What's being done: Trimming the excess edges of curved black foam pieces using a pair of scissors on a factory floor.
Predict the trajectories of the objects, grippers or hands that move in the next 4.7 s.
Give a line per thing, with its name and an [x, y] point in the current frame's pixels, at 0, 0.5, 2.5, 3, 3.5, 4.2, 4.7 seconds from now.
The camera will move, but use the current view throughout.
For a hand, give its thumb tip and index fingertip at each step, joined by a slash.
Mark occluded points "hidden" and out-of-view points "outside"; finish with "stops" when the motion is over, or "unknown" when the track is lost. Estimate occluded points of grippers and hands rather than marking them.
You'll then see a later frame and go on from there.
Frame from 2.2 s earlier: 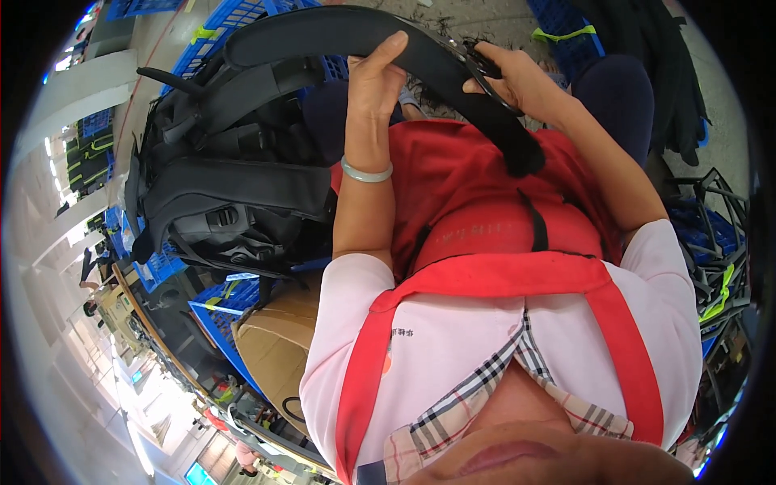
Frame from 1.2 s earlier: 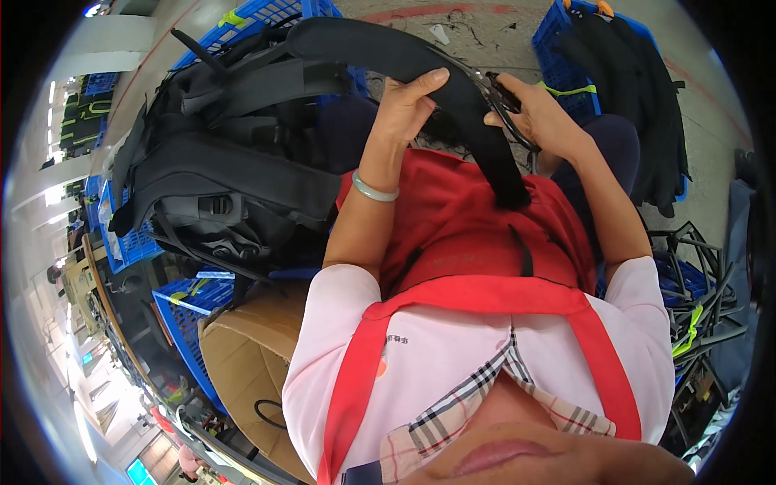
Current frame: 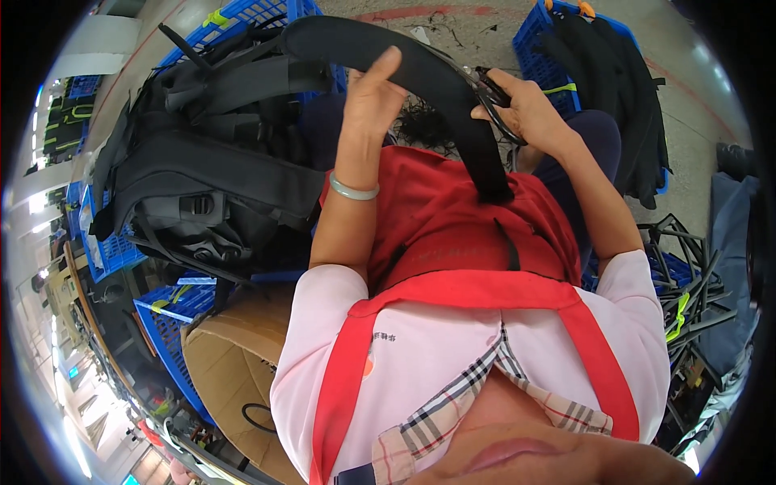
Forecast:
black-handled metal scissors: [481, 85] [477, 80] [485, 46] [474, 51] [479, 82] [535, 96] [521, 112]
curved black foam strap: [434, 75] [431, 80] [456, 72] [450, 64] [455, 99] [474, 126] [479, 132]
left hand: [399, 59]/[392, 44] [408, 63]/[397, 49] [363, 17]/[302, 6] [373, 19]/outside [415, 53]/[412, 43] [468, 84]/[473, 67] [464, 87]/[466, 78]
right hand: [473, 114]/[488, 94] [469, 112]/[489, 88] [469, 78]/[493, 57] [455, 80]/[476, 50] [457, 104]/[479, 84] [530, 140]/[545, 98] [507, 156]/[526, 117]

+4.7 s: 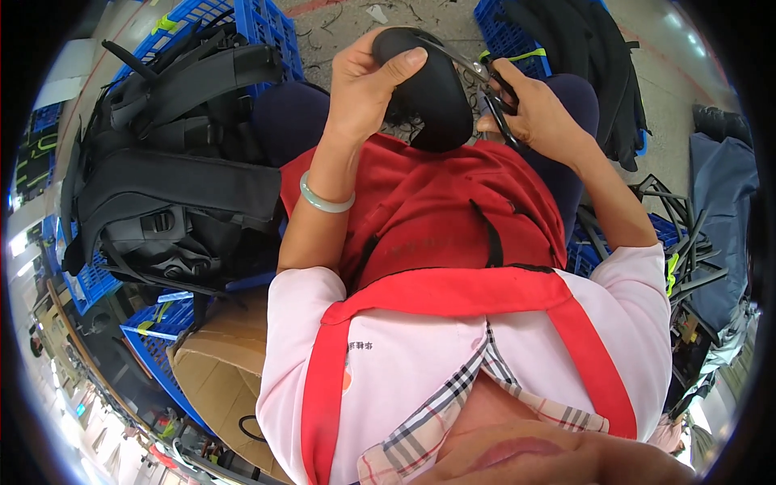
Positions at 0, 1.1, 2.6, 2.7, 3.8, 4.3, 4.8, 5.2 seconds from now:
black-handled metal scissors: [487, 79] [488, 91] [575, 133] [578, 135] [592, 131] [589, 125] [589, 121] [544, 100]
curved black foam strap: [441, 103] [446, 109] [492, 155] [497, 160] [522, 175] [524, 177] [520, 177] [502, 159]
left hand: [420, 56]/[423, 46] [419, 55]/[423, 49] [520, 136]/[523, 121] [527, 143]/[530, 124] [545, 168]/[544, 154] [549, 168]/[542, 155] [543, 169]/[549, 137] [529, 142]/[533, 94]
right hand: [476, 126]/[494, 84] [477, 133]/[484, 99] [569, 175]/[590, 145] [575, 177]/[596, 145] [614, 170]/[615, 122] [613, 142]/[610, 95] [615, 144]/[626, 114] [540, 133]/[547, 116]

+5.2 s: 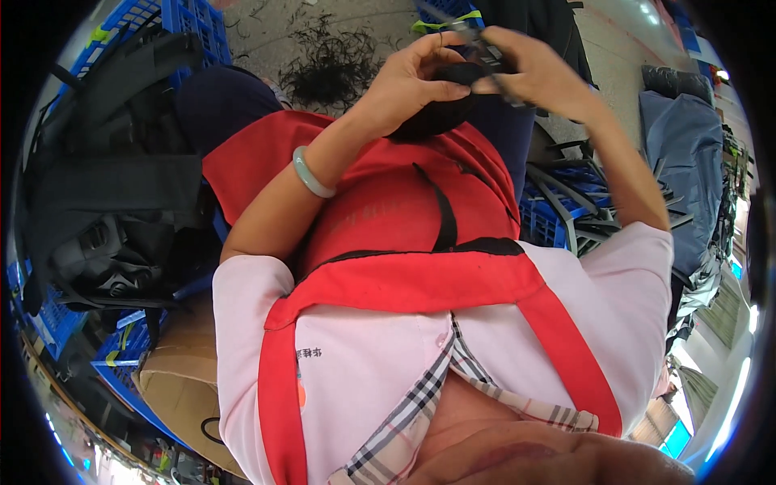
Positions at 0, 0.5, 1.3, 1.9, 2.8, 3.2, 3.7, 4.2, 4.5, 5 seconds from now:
black-handled metal scissors: [480, 48] [534, 8] [461, 8] [454, 28] [450, 44] [461, 45] [482, 52] [497, 52] [502, 49] [493, 43]
curved black foam strap: [439, 114] outside [393, 58] [367, 64] [370, 71] [381, 82] [387, 96] [395, 110] [399, 118] [397, 126]
left hand: [467, 93]/[469, 45] [429, 78]/[429, 83] [417, 32]/[417, 11] [374, 17]/[379, 1] [375, 24]/[377, 11] [399, 38]/[401, 24] [413, 54]/[418, 32] [428, 76]/[440, 53] [437, 87]/[452, 63] [434, 99]/[448, 76]
right hand: [478, 81]/[486, 64] [497, 3]/outside [444, 26]/[442, 11] [447, 67]/[459, 36] [445, 76]/[459, 49] [467, 75]/[469, 48] [484, 90]/[493, 57] [509, 87]/[512, 51] [518, 81]/[510, 37] [523, 60]/[526, 37]

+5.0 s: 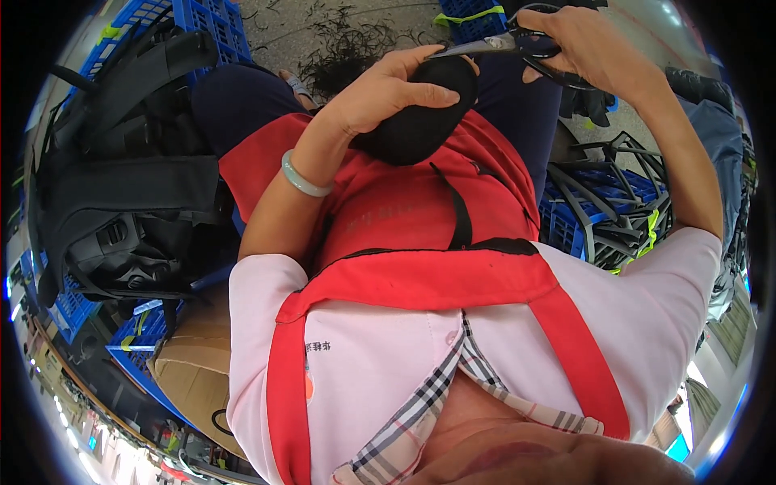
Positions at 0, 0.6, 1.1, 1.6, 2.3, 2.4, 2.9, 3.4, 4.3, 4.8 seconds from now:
black-handled metal scissors: [519, 42] [554, 15] [436, 23] [437, 74] [429, 64] [429, 64] [430, 66] [425, 62] [423, 59] [412, 56]
curved black foam strap: [417, 126] [446, 28] outside outside outside outside outside outside outside outside
left hand: [457, 101]/[472, 76] [408, 32]/[398, 14] [359, 6]/outside [348, 18]/outside [361, 40]/[359, 17] [361, 43]/[358, 19] [363, 46]/[360, 20] [359, 31]/[352, 12] [340, 23]/[343, 6] [357, 30]/[350, 9]
right hand: [549, 63]/[553, 38] outside [417, 55]/[416, 34] [439, 125]/[435, 87] [428, 121]/[431, 78] [428, 121]/[432, 81] [425, 113]/[438, 85] [418, 118]/[431, 75] [423, 91]/[435, 74] [400, 105]/[423, 65]

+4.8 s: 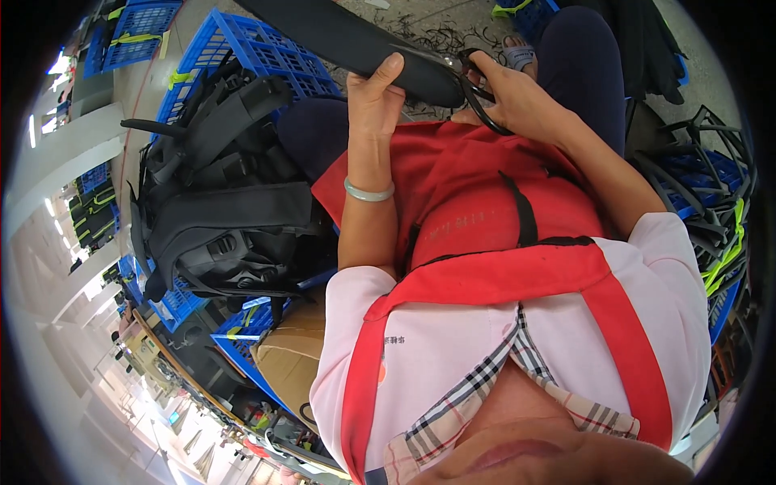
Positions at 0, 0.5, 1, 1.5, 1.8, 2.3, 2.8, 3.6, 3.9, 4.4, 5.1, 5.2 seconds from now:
black-handled metal scissors: [461, 70] [467, 74] [468, 79] [471, 80] [468, 78] [472, 83] [520, 19] [459, 62] [459, 63] [456, 65] [468, 43] [471, 37]
curved black foam strap: [333, 30] [345, 36] [347, 34] [350, 37] [350, 35] [350, 31] [393, 70] [376, 59] [377, 58] [377, 60] stops
right hand: [460, 120]/[475, 75] [469, 116]/[477, 72] [464, 113]/[475, 83] [466, 128]/[478, 86] [464, 110]/[471, 96] [495, 92]/[483, 73] [512, 62]/[497, 43] [479, 105]/[469, 66] [483, 100]/[472, 62] [479, 105]/[470, 64] [461, 69]/[470, 61] [464, 64]/[476, 59]

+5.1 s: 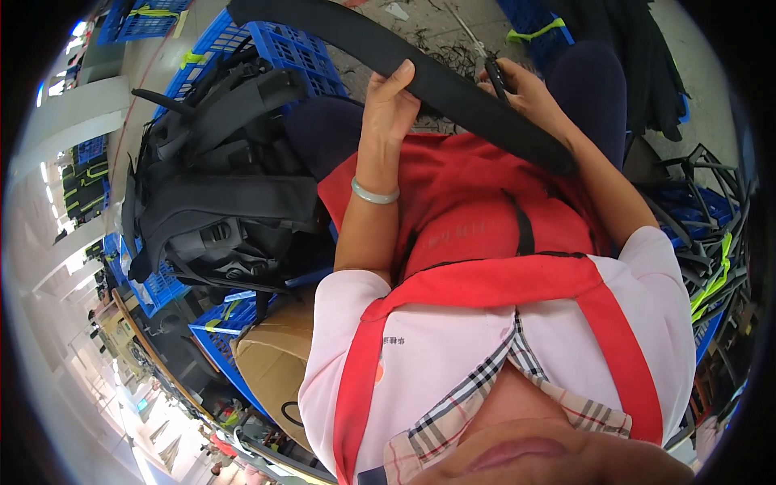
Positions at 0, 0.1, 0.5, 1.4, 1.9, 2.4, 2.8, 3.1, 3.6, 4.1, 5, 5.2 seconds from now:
black-handled metal scissors: [490, 63] [494, 58] outside [628, 32] [603, 8] outside outside [315, 48] [448, 57] [431, 65] [476, 30] [492, 51]
curved black foam strap: [412, 67] [415, 69] [508, 45] [622, 32] [629, 44] [605, 21] stops
curved black foam strap: [212, 194] [212, 194] [212, 194] [212, 194] [212, 194] [212, 194] [212, 194] [212, 194] [212, 194] [190, 185] [358, 21] [370, 25]
left hand: [410, 66]/[405, 53] [411, 63]/[406, 51] [483, 70]/[484, 53] [484, 104]/[488, 93] [485, 118]/[490, 108] [486, 123]/[490, 113] [503, 115]/[506, 105] [493, 116]/[496, 105] [225, 173]/[185, 188] [294, 175]/[282, 169] [431, 66]/[427, 53] [440, 73]/[435, 59]
right hand: [480, 87]/[488, 81] [484, 83]/[495, 79] [483, 9]/[497, 11] [619, 34]/[630, 38] [597, 2]/[608, 1] outside [401, 17]/[398, 13] [318, 78]/[321, 62] [443, 77]/[448, 70] [431, 87]/[435, 78] [453, 60]/[460, 53] [472, 76]/[476, 68]

